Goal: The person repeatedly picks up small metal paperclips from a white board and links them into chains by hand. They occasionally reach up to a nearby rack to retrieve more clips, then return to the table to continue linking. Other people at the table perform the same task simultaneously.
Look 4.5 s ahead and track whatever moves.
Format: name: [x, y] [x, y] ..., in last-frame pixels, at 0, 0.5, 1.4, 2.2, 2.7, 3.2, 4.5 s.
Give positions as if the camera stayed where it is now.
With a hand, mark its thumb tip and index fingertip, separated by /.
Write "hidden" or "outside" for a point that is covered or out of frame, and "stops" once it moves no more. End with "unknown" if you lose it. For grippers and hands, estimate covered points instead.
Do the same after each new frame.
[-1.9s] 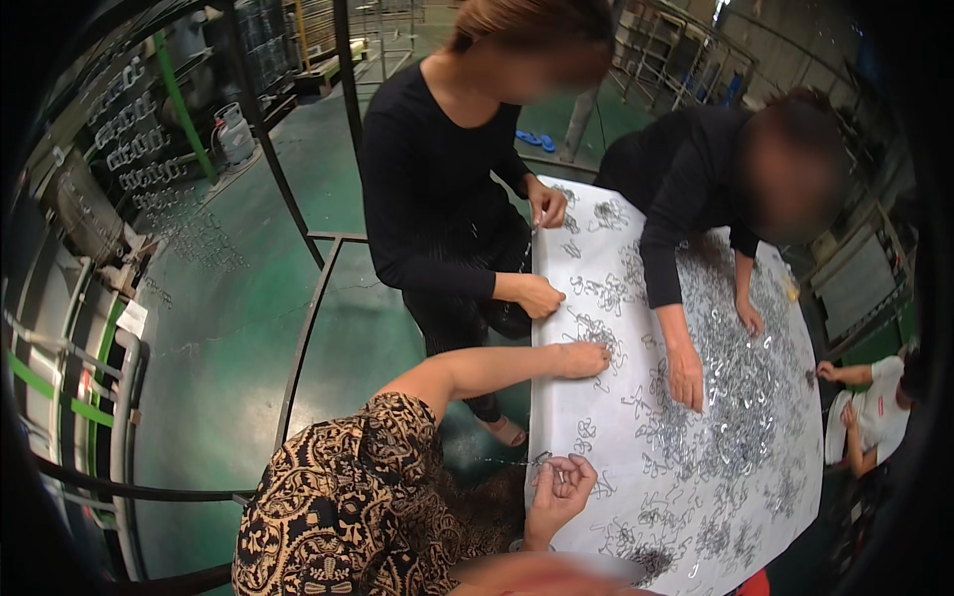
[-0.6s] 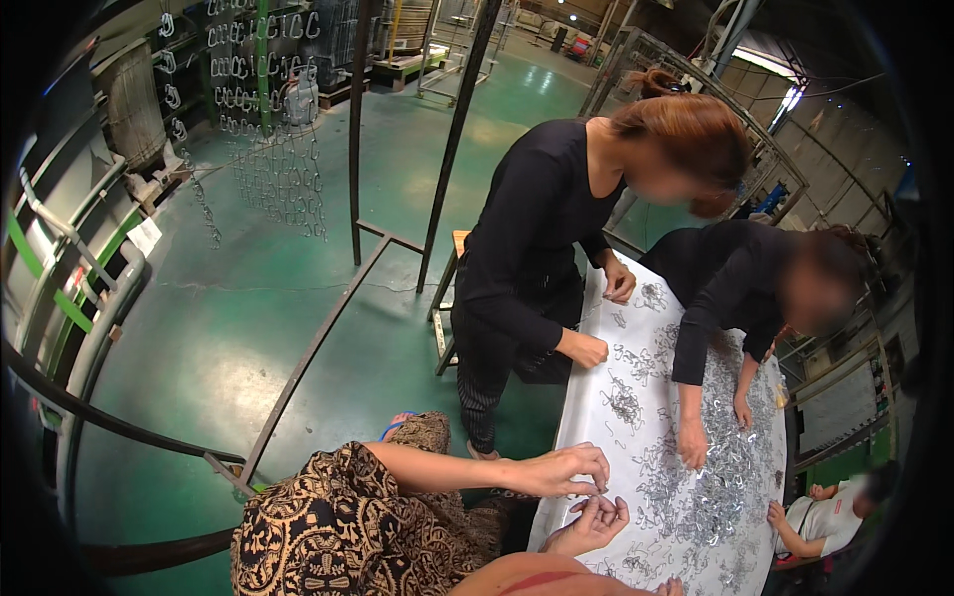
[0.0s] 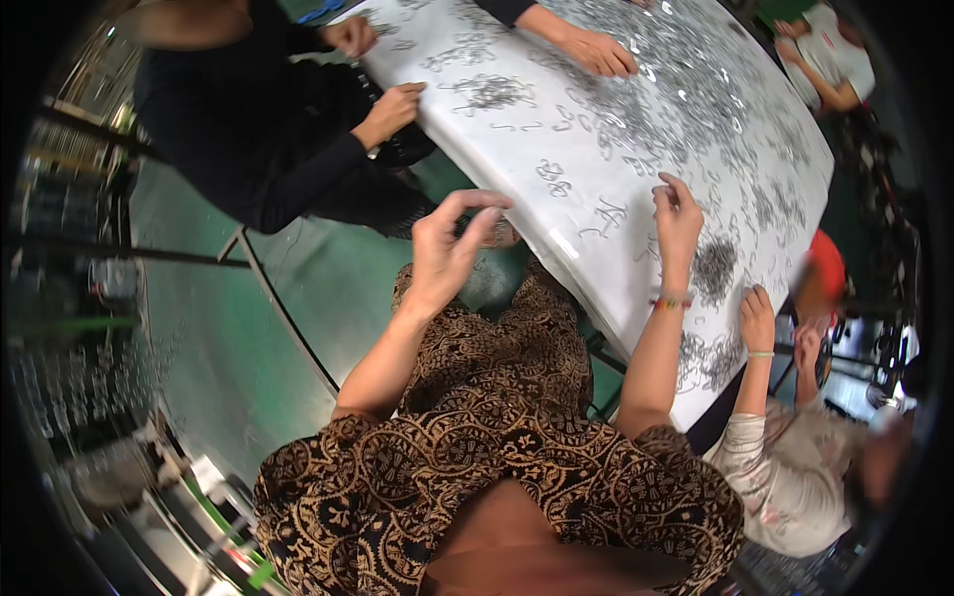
chain of linked metal clips: [504, 213] [489, 235] [512, 235] [511, 216] [528, 219] [513, 226] [482, 225]
left hand: [492, 209]/[497, 200] [477, 224]/[479, 222] [499, 244]/[501, 222] [512, 137]/[510, 131] [520, 195]/[521, 192] [507, 219]/[506, 213] [515, 125]/[513, 122]
right hand: [653, 192]/[654, 180] [634, 176]/[638, 175] [519, 235]/[526, 235] [541, 197]/[543, 199] [537, 218]/[544, 212] [607, 160]/[612, 155] [516, 213]/[535, 188]

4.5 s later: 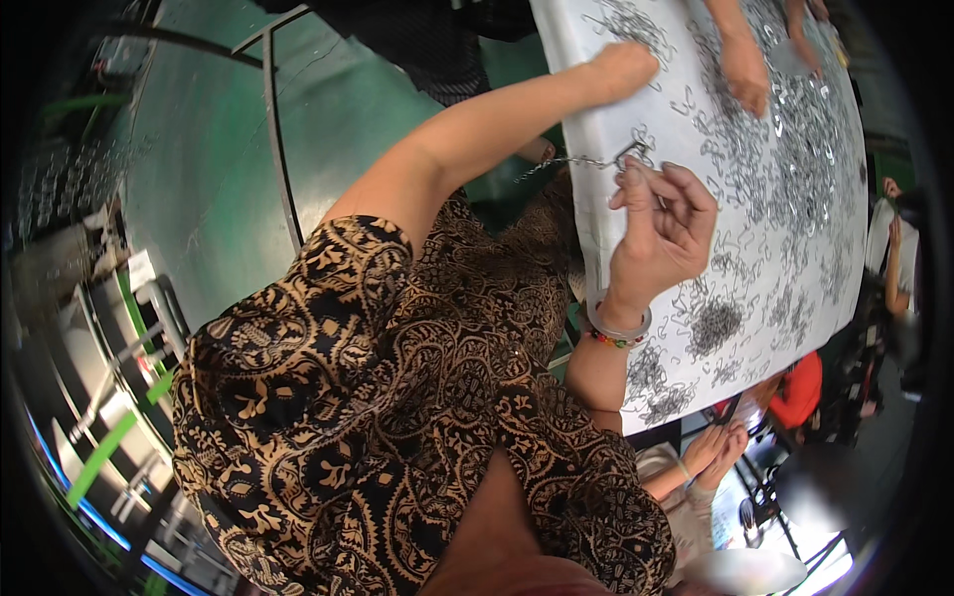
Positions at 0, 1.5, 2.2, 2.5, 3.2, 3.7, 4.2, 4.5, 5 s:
chain of linked metal clips: [586, 159] [629, 148] [242, 46] [137, 66] [86, 263] [62, 233] hidden hidden hidden
left hand: [639, 75]/[638, 71] [619, 123]/[627, 117] unknown
right hand: [630, 174]/[664, 165] [630, 165]/[651, 148] [702, 145]/[700, 141] [662, 100]/[657, 84] [583, 129]/[573, 129] [575, 115]/[567, 119] [591, 140]/[575, 128] [514, 181]/[495, 171] [625, 287]/[626, 278]

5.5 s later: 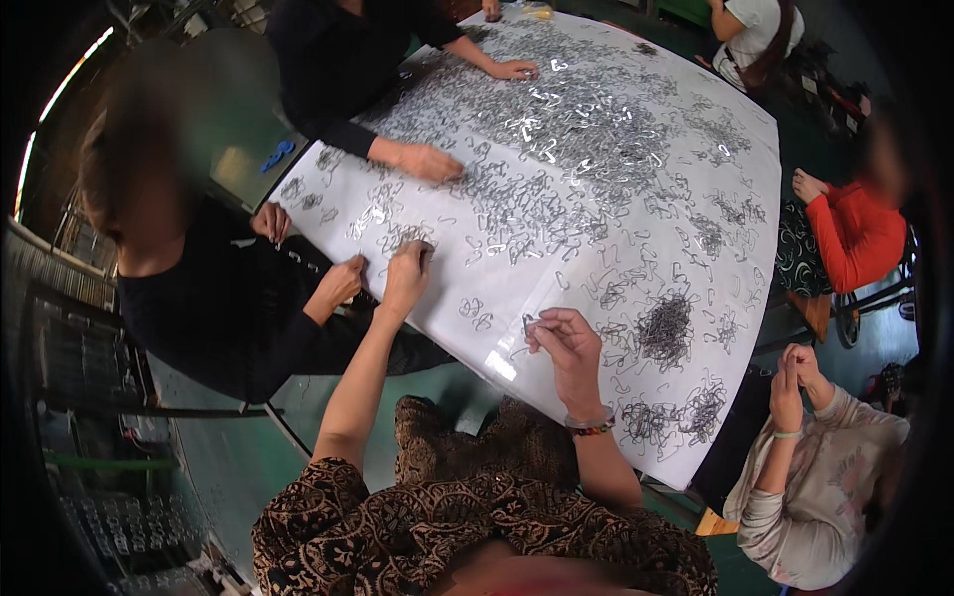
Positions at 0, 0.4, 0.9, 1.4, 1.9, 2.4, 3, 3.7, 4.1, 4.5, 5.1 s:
second chain of linked metal clips: [529, 328] [482, 361] [446, 357] [449, 350] [454, 344] [460, 292] [475, 282] [463, 434] [472, 409] [460, 409] [431, 412]
flat silver metal clip: hidden hidden [568, 278] [481, 308] [447, 325] [453, 277] [474, 271] hidden hidden hidden hidden
thin wire hook: hidden hidden hidden hidden hidden hidden hidden hidden [431, 233] [434, 265] [426, 413]
left hand: [429, 257]/[430, 253] [474, 349]/[475, 343] [440, 348]/[441, 343] [443, 345]/[443, 340] [451, 344]/[447, 338] [455, 297]/[455, 292] [461, 288]/[458, 274] [413, 239]/[421, 233] [423, 254]/[424, 247] [431, 272]/[430, 268] [419, 421]/[413, 411]
right hand: [538, 332]/[540, 316] [493, 364]/[494, 355] [571, 282]/[577, 277] [494, 309]/[492, 308] [453, 328]/[453, 328] [460, 283]/[458, 279] [482, 279]/[481, 274] [477, 428]/[481, 424] [478, 412]/[482, 408] [465, 413]/[469, 411] [438, 416]/[443, 414]

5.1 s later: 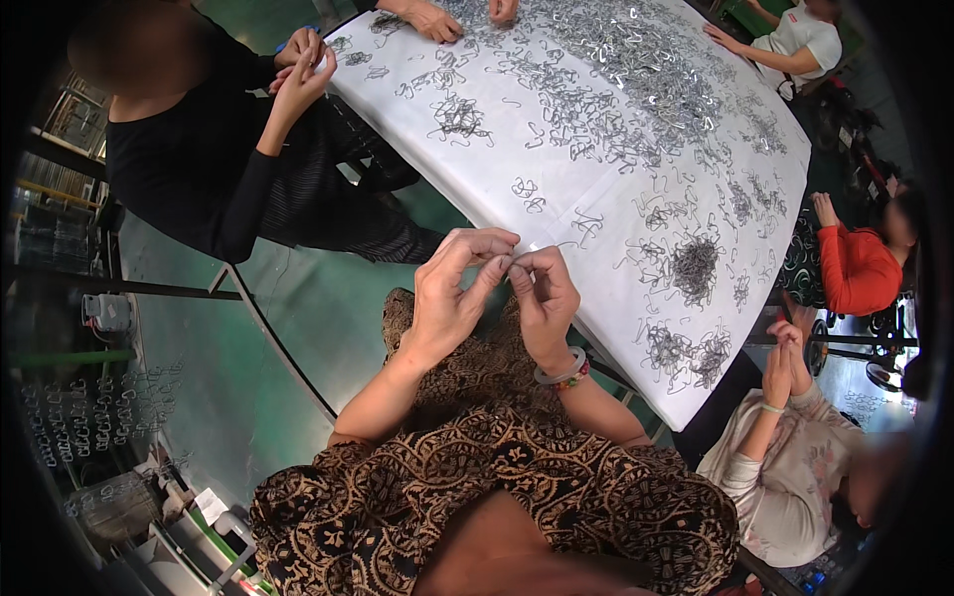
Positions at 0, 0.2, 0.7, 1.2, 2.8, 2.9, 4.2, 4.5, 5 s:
second chain of linked metal clips: [513, 258] [514, 256] [501, 245] [463, 244] [479, 295] [477, 297] [493, 242] [494, 242] [511, 237]
small silver metal clip: hidden hidden hidden hidden hidden hidden [570, 129] [568, 144] [513, 226]
left hand: [507, 259]/[505, 246] [505, 259]/[503, 247] [489, 242]/[486, 237] [456, 238]/[453, 233] [601, 153]/[601, 150] [598, 152]/[597, 148] [484, 244]/[482, 235] [486, 246]/[484, 239] [504, 250]/[501, 239]
right hand: [509, 269]/[515, 268] [515, 265]/[521, 263] [548, 229]/[548, 217] [597, 151]/[595, 150] [493, 312]/[488, 300] [491, 311]/[487, 299] [570, 136]/[568, 128] [566, 148]/[562, 145] [516, 226]/[518, 208]

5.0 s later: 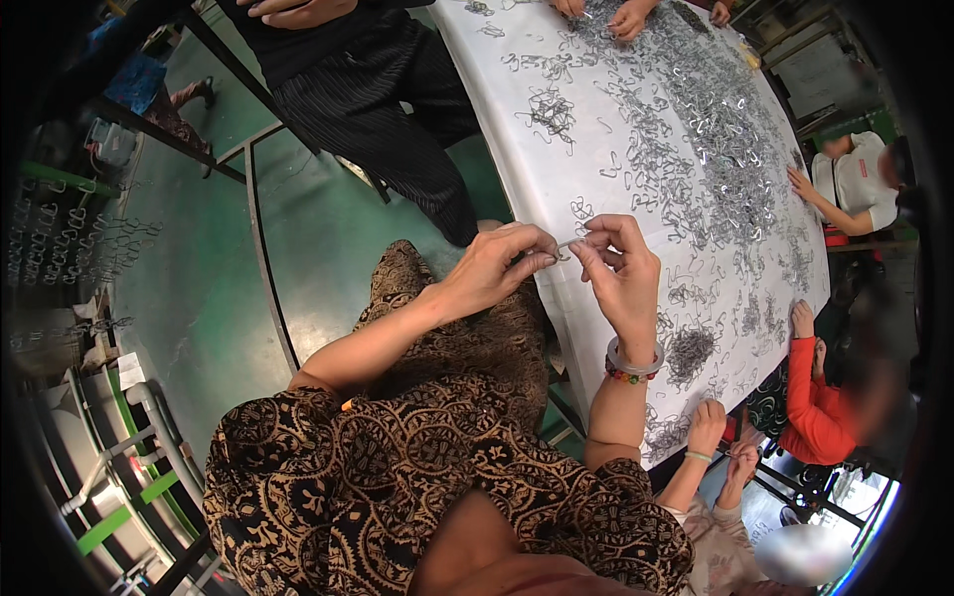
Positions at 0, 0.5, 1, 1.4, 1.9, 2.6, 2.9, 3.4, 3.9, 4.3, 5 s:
second chain of linked metal clips: [562, 252] [533, 266] [525, 276] [526, 279] [561, 260] [535, 241] [515, 247] [528, 248] [518, 263] [518, 244] [541, 243]
small silver metal clip: hidden hidden hidden [611, 173] [611, 173] [611, 173] [609, 176] [548, 249] hidden hidden hidden
left hand: [549, 261]/[551, 248] [524, 155]/[527, 150] [533, 146]/[533, 142] [534, 233]/[536, 227] [555, 265]/[555, 253] [525, 242]/[528, 238] [515, 239]/[516, 235] [520, 249]/[523, 241] [500, 176]/[504, 160] [509, 107]/[510, 103] [534, 251]/[535, 240]
right hand: [574, 245]/[584, 229] [553, 272]/[547, 263] [542, 275]/[542, 266] [554, 266]/[557, 253] [567, 265]/[576, 256] [616, 181]/[613, 167] [613, 181]/[612, 174] [543, 255]/[550, 253] [534, 260]/[541, 260] stops

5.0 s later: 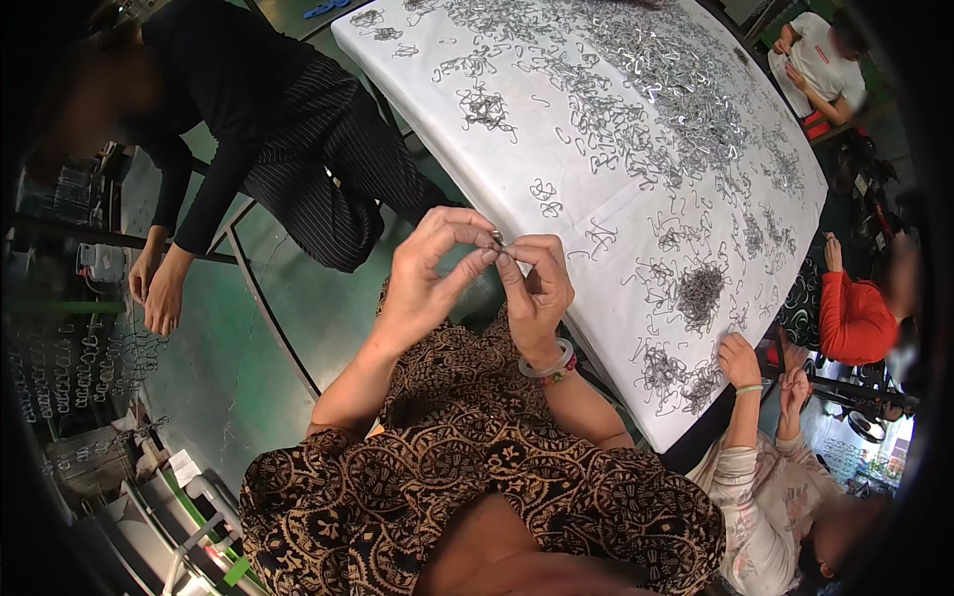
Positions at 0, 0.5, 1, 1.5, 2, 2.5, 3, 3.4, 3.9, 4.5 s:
second chain of linked metal clips: [496, 241] [491, 257] [484, 245] [495, 240] [507, 240] [484, 245] [471, 259] [475, 265] [475, 284] [474, 285]
left hand: [490, 251]/[487, 242] [471, 238]/[472, 231] [463, 232]/[464, 228] [485, 232]/[486, 226] [499, 246]/[497, 234] [468, 177]/[470, 162] [447, 117]/[452, 112] [458, 102]/[457, 101] [470, 116]/[467, 117] [465, 134]/[456, 127]
right hand: [495, 257]/[504, 254] [577, 190]/[582, 185] [598, 169]/[599, 168] [515, 241]/[515, 233] [520, 233]/[511, 214] [515, 237]/[508, 234] [483, 269]/[479, 254] [484, 272]/[484, 261] [483, 276]/[481, 269] [489, 281]/[480, 269]

